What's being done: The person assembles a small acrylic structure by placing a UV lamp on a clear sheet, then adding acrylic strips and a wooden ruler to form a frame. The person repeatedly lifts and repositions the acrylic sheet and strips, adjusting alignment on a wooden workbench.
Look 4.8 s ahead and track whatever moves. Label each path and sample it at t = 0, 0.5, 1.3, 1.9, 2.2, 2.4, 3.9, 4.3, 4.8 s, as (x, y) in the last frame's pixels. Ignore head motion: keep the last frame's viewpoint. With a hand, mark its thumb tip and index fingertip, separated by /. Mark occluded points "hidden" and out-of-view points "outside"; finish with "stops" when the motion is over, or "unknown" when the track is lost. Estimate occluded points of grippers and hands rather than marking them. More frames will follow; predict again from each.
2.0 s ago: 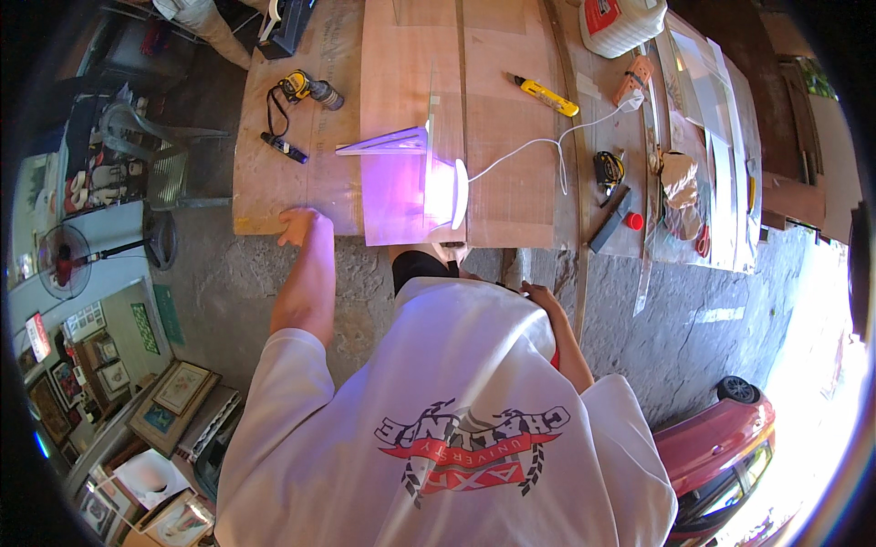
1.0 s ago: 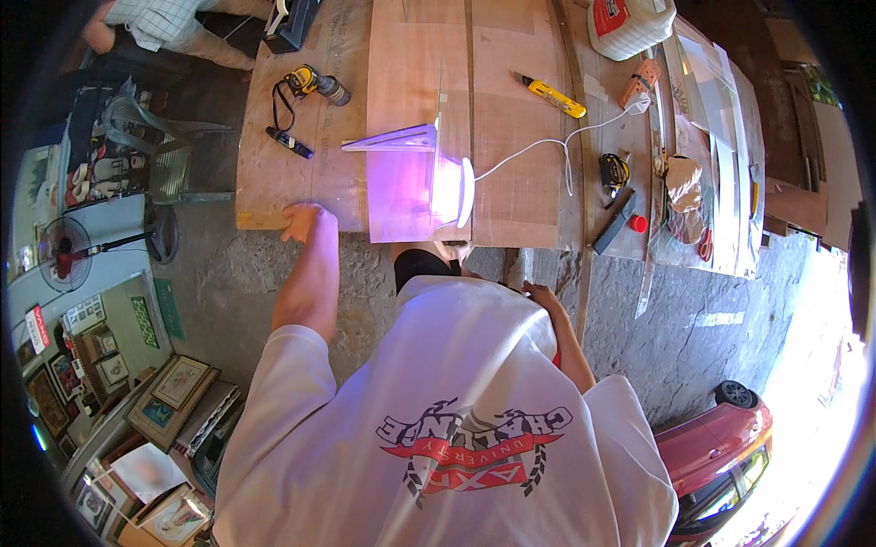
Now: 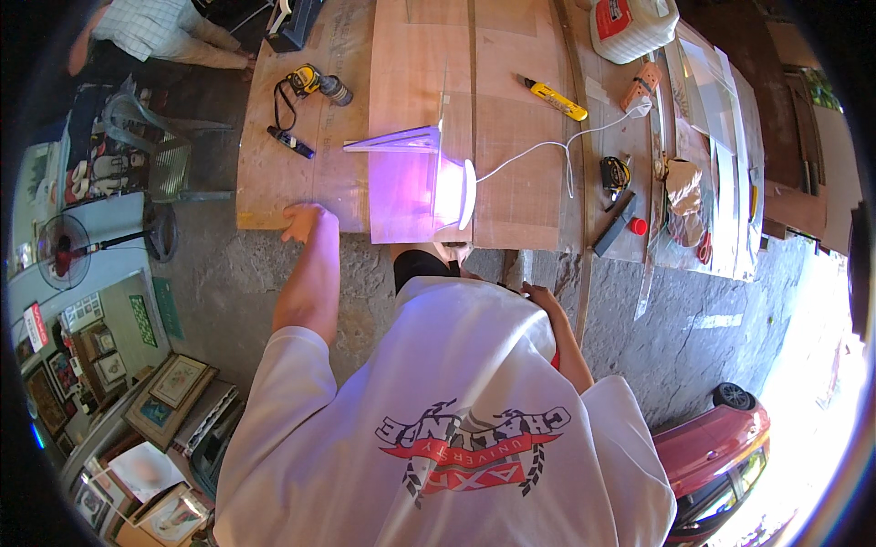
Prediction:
right hand: (523, 280)/(523, 292) (522, 281)/(523, 292) (522, 282)/(521, 292) (522, 288)/(521, 294) (525, 285)/(525, 295) (523, 284)/(525, 293) (523, 288)/(522, 297) (521, 290)/(522, 297) (513, 274)/(522, 271)

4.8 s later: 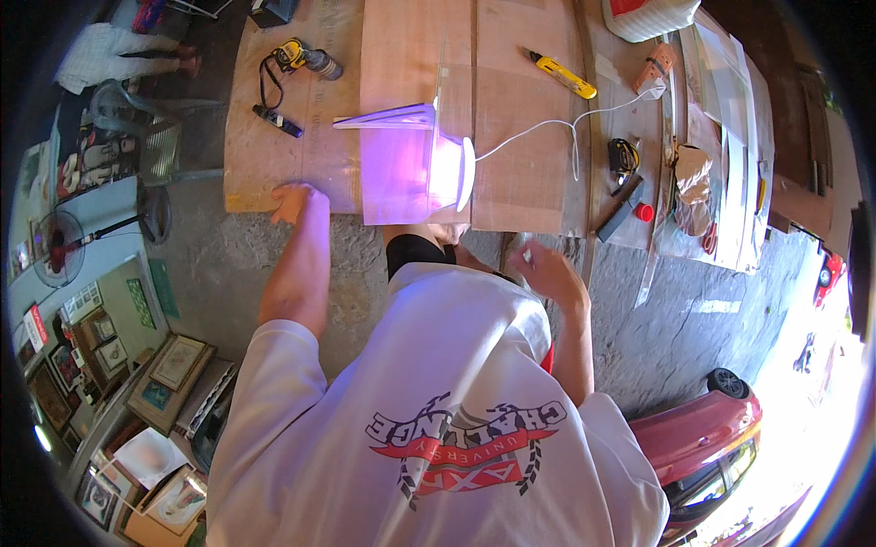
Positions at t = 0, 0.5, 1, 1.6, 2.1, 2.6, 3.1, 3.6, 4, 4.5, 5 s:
white UV lamp: (454, 172) (454, 170) (457, 135) stops
left hand: (276, 196)/(277, 218) (279, 192)/(278, 214) (276, 198)/(283, 217) (275, 197)/(282, 216) (270, 197)/(271, 220) (279, 192)/(272, 212) (281, 190)/(264, 211) (288, 180)/(264, 191) (274, 189)/(270, 210) (275, 194)/(280, 214) (267, 183)/(269, 204)
right hand: (513, 257)/(522, 254) (463, 178)/(467, 157) (463, 130)/(469, 119) (474, 156)/(480, 125) (485, 285)/(498, 287) (501, 279)/(504, 284) (513, 271)/(515, 273) (617, 231)/(621, 238) (611, 221)/(603, 218) (621, 232)/(606, 233) (613, 231)/(610, 239)

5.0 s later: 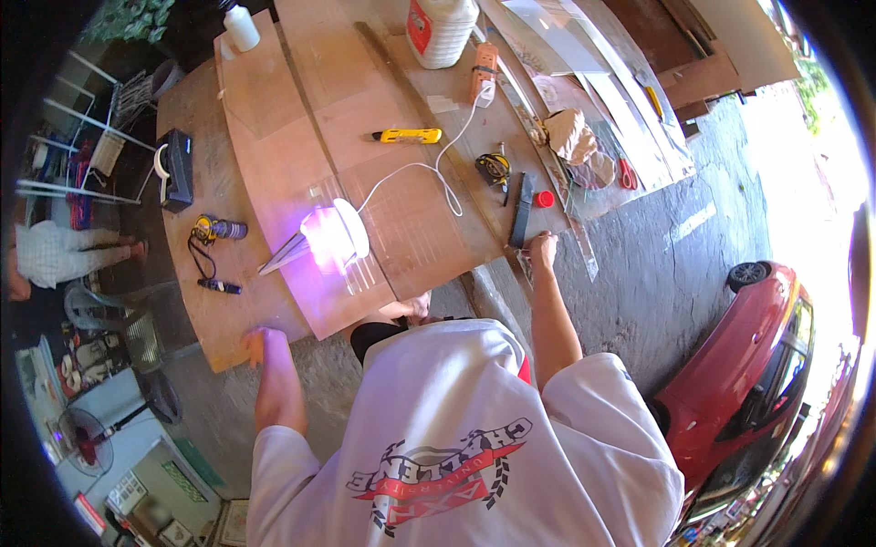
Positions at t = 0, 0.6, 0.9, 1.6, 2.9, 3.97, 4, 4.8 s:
left hand: (238, 338)/(248, 355) (240, 343)/(253, 357) (240, 344)/(252, 357) (243, 344)/(254, 359) (250, 340)/(258, 355) (254, 349)/(264, 364) stops
right hand: (539, 231)/(541, 238) (541, 232)/(538, 241) (540, 232)/(537, 240) (541, 231)/(538, 239) (552, 228)/(543, 236) (559, 229)/(549, 238) (559, 229)/(549, 239) (577, 233)/(570, 245)

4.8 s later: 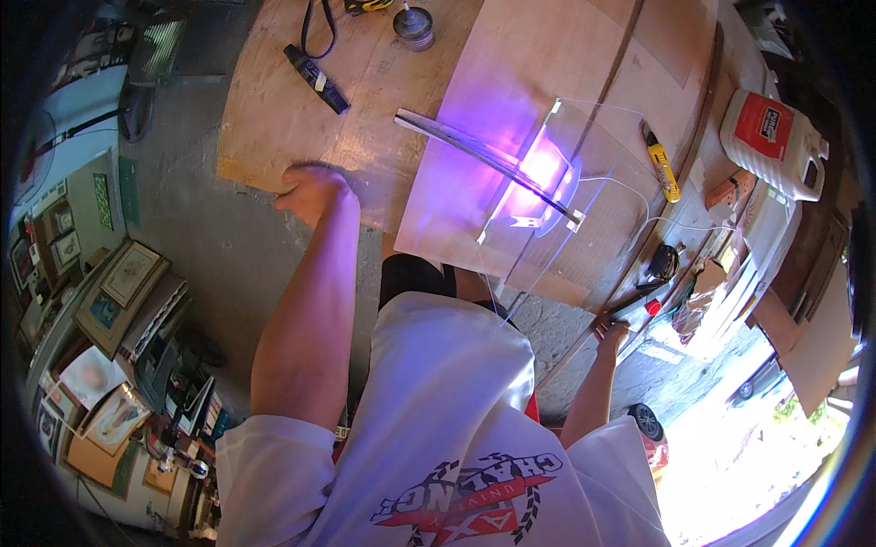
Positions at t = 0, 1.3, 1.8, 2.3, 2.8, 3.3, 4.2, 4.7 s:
left hand: (287, 179)/(290, 199) (264, 169)/(265, 190) (264, 171)/(266, 190) (265, 168)/(264, 188) (270, 174)/(270, 191) (282, 171)/(282, 192) (282, 165)/(279, 185) (285, 171)/(284, 193)
right hand: (627, 322)/(613, 318) (621, 323)/(607, 318) (621, 323)/(609, 318) (621, 322)/(608, 316) (618, 321)/(607, 317) (617, 320)/(610, 316) (618, 316)/(612, 312) (626, 333)/(628, 336)

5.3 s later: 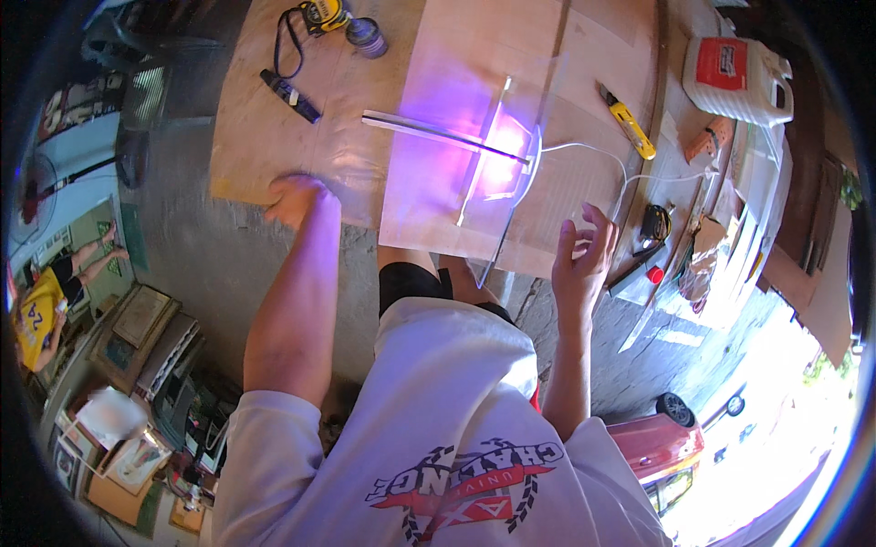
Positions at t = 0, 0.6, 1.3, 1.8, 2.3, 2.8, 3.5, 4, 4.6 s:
white UV lamp: (513, 159) (513, 159) (515, 156) (535, 124) (541, 109) stops
left hand: (274, 187)/(278, 208) (275, 191)/(277, 212) (275, 190)/(279, 210) (277, 192)/(282, 210) (277, 190)/(282, 210) (272, 187)/(273, 212) (274, 171)/(269, 196) (275, 168)/(273, 189) (276, 169)/(278, 190)
right hand: (568, 224)/(586, 206) (546, 203)/(568, 177) (518, 186)/(534, 142) (552, 143)/(558, 104) (542, 131)/(559, 91) (530, 268)/(534, 254) unknown

